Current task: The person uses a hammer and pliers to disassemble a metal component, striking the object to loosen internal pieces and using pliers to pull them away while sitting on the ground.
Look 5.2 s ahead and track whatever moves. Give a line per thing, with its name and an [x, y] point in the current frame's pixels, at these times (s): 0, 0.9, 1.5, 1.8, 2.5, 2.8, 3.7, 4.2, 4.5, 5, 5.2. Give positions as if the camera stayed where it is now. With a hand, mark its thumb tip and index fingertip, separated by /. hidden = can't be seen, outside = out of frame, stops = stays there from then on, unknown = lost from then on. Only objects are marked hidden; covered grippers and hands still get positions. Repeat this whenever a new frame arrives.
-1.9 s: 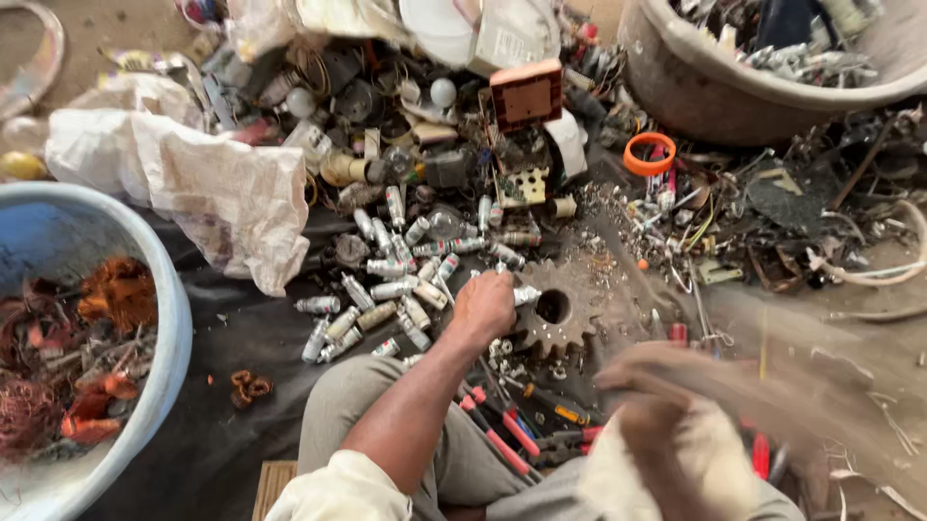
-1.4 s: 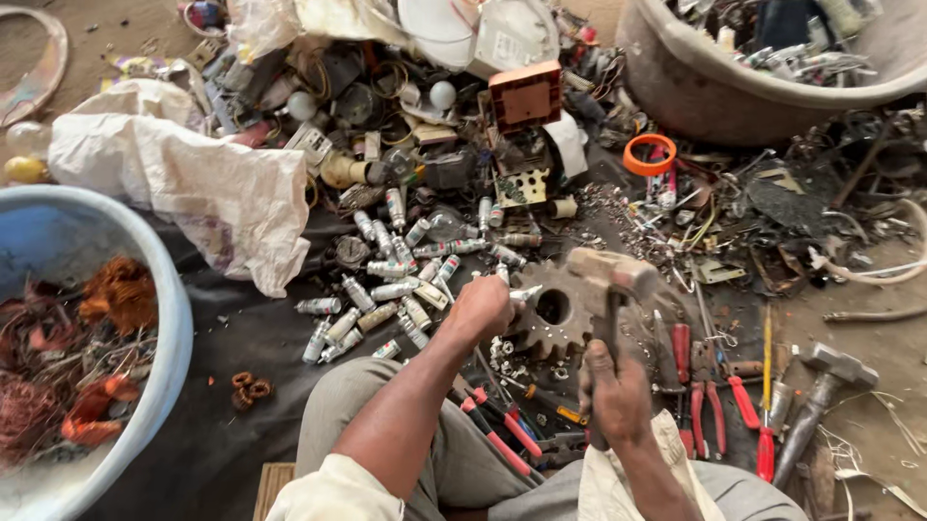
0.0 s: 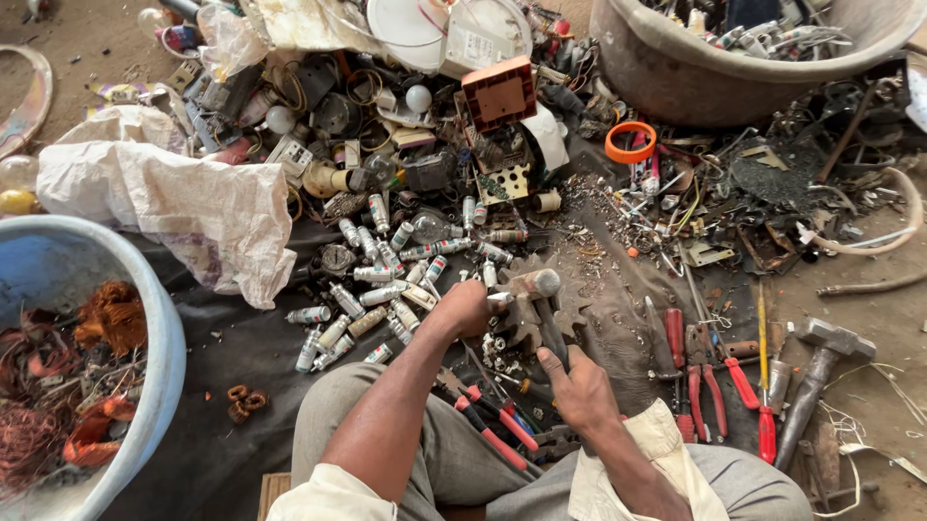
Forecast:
small hammer with metal handle: [546, 318] [599, 324] [595, 321] [595, 323] [600, 335] stops
small silver cylindrical capacitor: [498, 298] [496, 276] [485, 269] [499, 272] [475, 258] [472, 256] [457, 232] [471, 254] [465, 254] [473, 260] [480, 266]
left hand: [489, 318]/[489, 317] [504, 293]/[503, 273] [510, 278]/[498, 263] [499, 276]/[487, 269] [479, 228]/[478, 243] [475, 225]/[476, 242] [480, 230]/[463, 238] [481, 229]/[465, 247] [461, 222]/[466, 233] [471, 228]/[477, 239] [481, 231]/[485, 238]
right hand: [542, 348]/[555, 367] [596, 322]/[581, 344] [591, 320]/[578, 341] [579, 332]/[580, 342] [558, 336]/[583, 328] [555, 337]/[581, 333] [532, 391]/[529, 388] [530, 412]/[531, 418] [530, 413]/[524, 410] [542, 420]/[541, 415] [548, 435]/[545, 430]

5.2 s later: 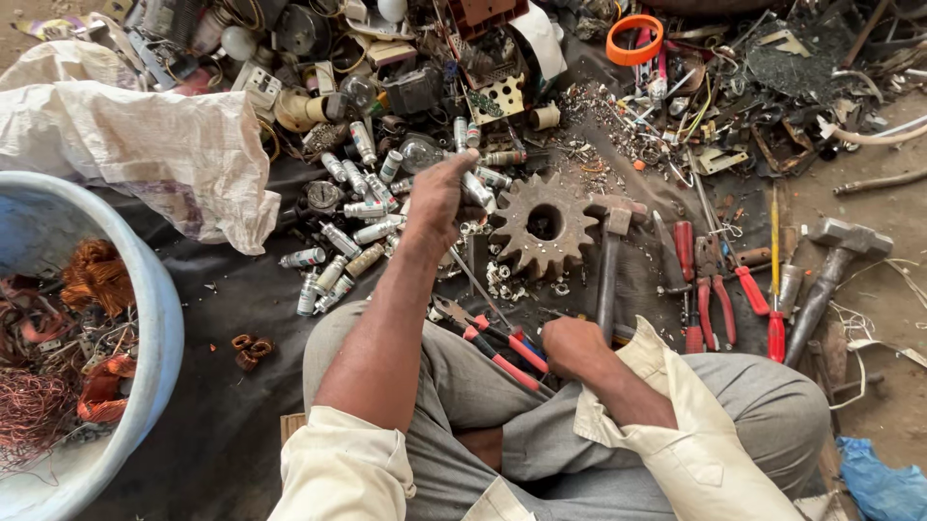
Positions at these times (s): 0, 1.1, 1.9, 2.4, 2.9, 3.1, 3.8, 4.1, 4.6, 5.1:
small silver cylindrical capacitor: [477, 190] [503, 218] [508, 249] [505, 237] [503, 226] [508, 228] [543, 235] [546, 222] [538, 217] [510, 187]
small green-handled screwdriver: hidden [530, 236] [536, 265] [533, 266] [540, 251] [538, 253] [569, 251] [574, 233] [588, 232] [598, 229]
left hand: [473, 151]/[480, 159] [506, 193]/[499, 200] [537, 219]/[536, 230] [535, 198]/[536, 206] [500, 172]/[504, 177] [505, 175]/[511, 179] [548, 214]/[511, 249] [543, 192]/[531, 241] [531, 197]/[538, 237] [532, 200]/[517, 175]
right hand: [561, 354]/[558, 350] [534, 256]/[533, 227] [535, 273]/[540, 271] [532, 276]/[534, 285] [540, 260]/[543, 260] [536, 261]/[543, 262] [568, 250]/[569, 244] [568, 238]/[576, 235] [583, 215]/[580, 218] [588, 222]/[580, 217]

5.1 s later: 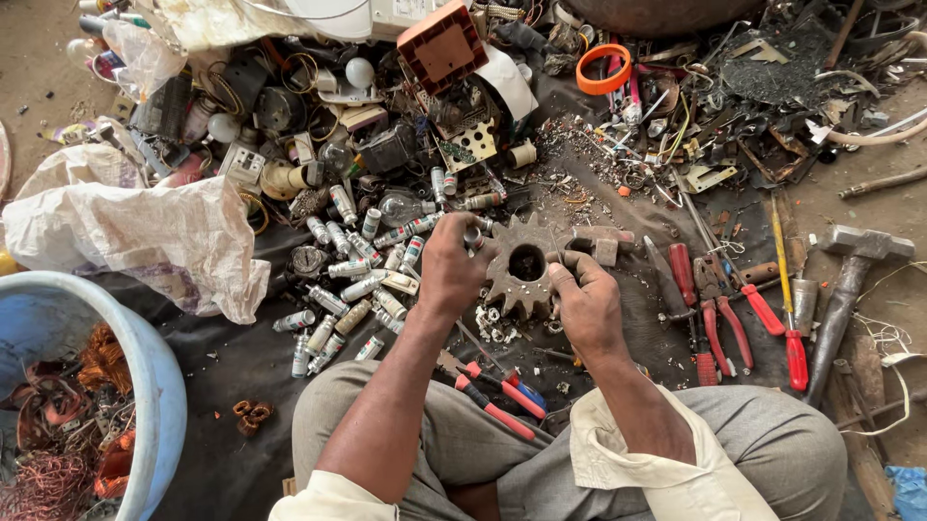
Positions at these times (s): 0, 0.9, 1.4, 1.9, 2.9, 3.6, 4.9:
small silver cylindrical capacitor: [472, 236] [536, 245] hidden hidden hidden hidden hidden
small green-handled screwdriver: [565, 271] hidden hidden hidden hidden hidden [531, 273]
small round capacitor end cap: hidden hidden hidden hidden [531, 249] [537, 274] [509, 250]
left hand: [497, 247]/[478, 224] [478, 233]/[480, 231] [467, 217]/[467, 212] [483, 222]/[482, 221] [513, 239]/[523, 235] [526, 269]/[539, 267] [497, 237]/[511, 245]
right hand: [553, 266]/[546, 259] [548, 257]/[555, 253] [553, 279]/[539, 276] [549, 284]/[550, 287] [594, 277]/[547, 254] [532, 287]/[542, 260] [540, 297]/[537, 268]

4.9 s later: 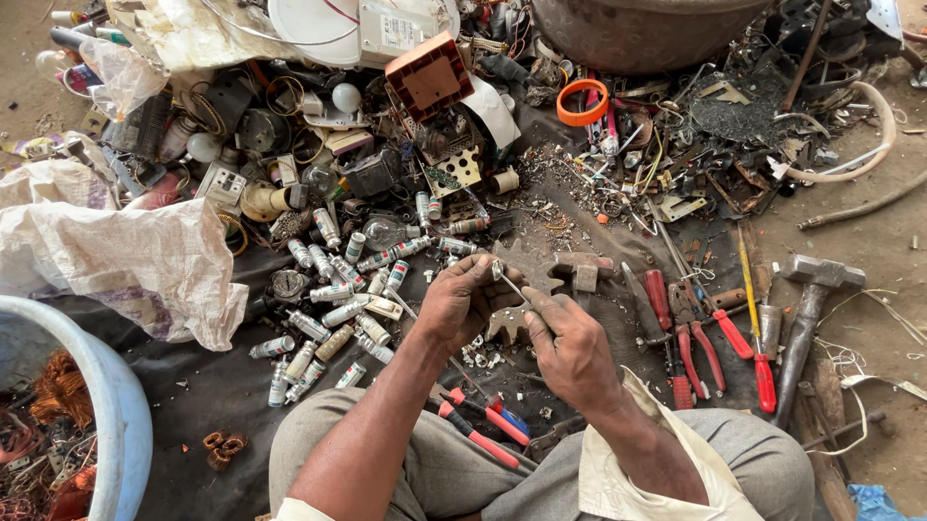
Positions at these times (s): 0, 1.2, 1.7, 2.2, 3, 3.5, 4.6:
small green-handled screwdriver: [520, 292] [536, 333] [542, 309] [523, 329] [523, 308] [547, 316] [547, 297]
small round capacitor end cap: [497, 269] [504, 333] [502, 282] [483, 269] [500, 292] [499, 286] [520, 298]
left hand: [484, 256]/[498, 264] [514, 318]/[512, 334] [496, 267]/[510, 279] [473, 253]/[486, 264] [502, 278]/[503, 298] [498, 275]/[502, 285] [522, 309]/[521, 298]
right hand: [529, 316]/[525, 287] [553, 348]/[532, 332] [522, 309]/[527, 301] [498, 336]/[502, 316] [528, 327]/[524, 302] [535, 320]/[529, 318] [525, 296]/[528, 299]

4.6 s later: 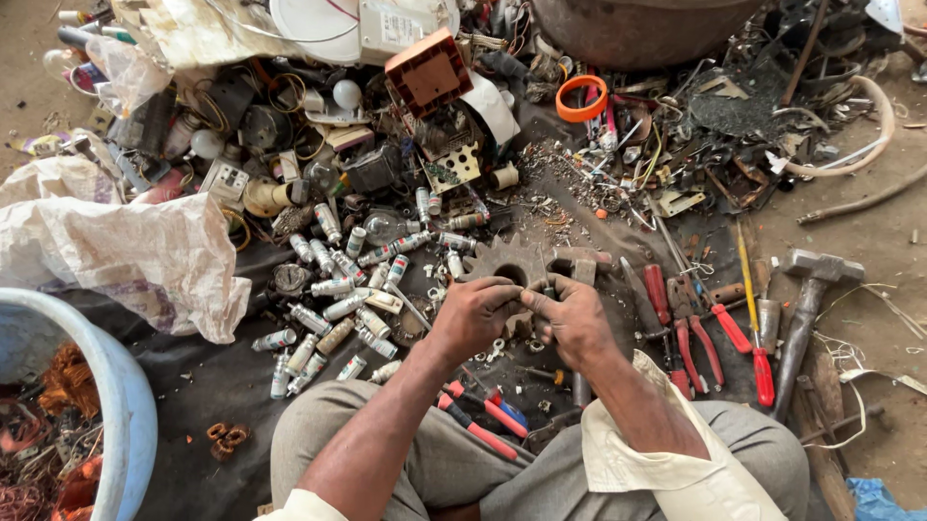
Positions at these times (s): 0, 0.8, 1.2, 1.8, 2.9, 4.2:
small green-handled screwdriver: [546, 294] [537, 296] [526, 296] [557, 289] [527, 284] [524, 283]
small round capacitor end cap: [519, 295] [502, 276] [503, 279] [493, 270] [486, 275] [499, 267]
left hand: [520, 306]/[520, 295] [490, 267]/[502, 273] [494, 277]/[505, 285] [482, 265]/[494, 272] [481, 264]/[485, 272] [498, 273]/[499, 262]
right hand: [524, 293]/[527, 296] [517, 293]/[520, 284] [508, 289]/[511, 277] [531, 281]/[542, 290] [532, 294]/[533, 284] [528, 297]/[526, 276]

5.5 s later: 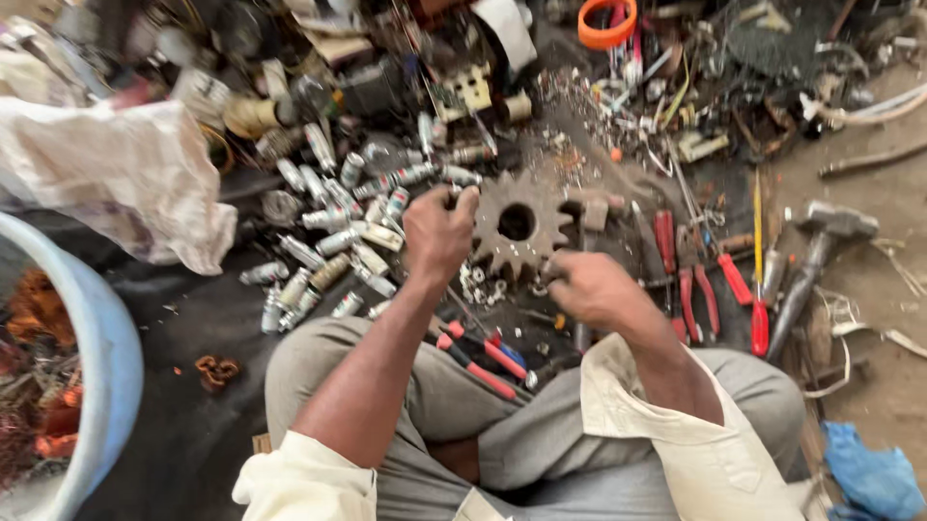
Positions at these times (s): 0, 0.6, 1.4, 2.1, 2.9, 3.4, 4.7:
small silver metal cap: hidden [539, 264] [553, 225] [539, 231] [537, 232] [520, 210] [529, 221]
left hand: [472, 189]/[457, 183] [481, 189]/[468, 174] [502, 209]/[503, 201] [531, 236]/[532, 223] [527, 230]/[524, 230] [522, 219]/[526, 198] [528, 228]/[539, 214]
right hand: [554, 286]/[549, 275] [539, 284]/[539, 254] [550, 242]/[550, 221] [539, 244]/[537, 224] [539, 242]/[530, 225] [546, 237]/[542, 223] [552, 243]/[550, 228]

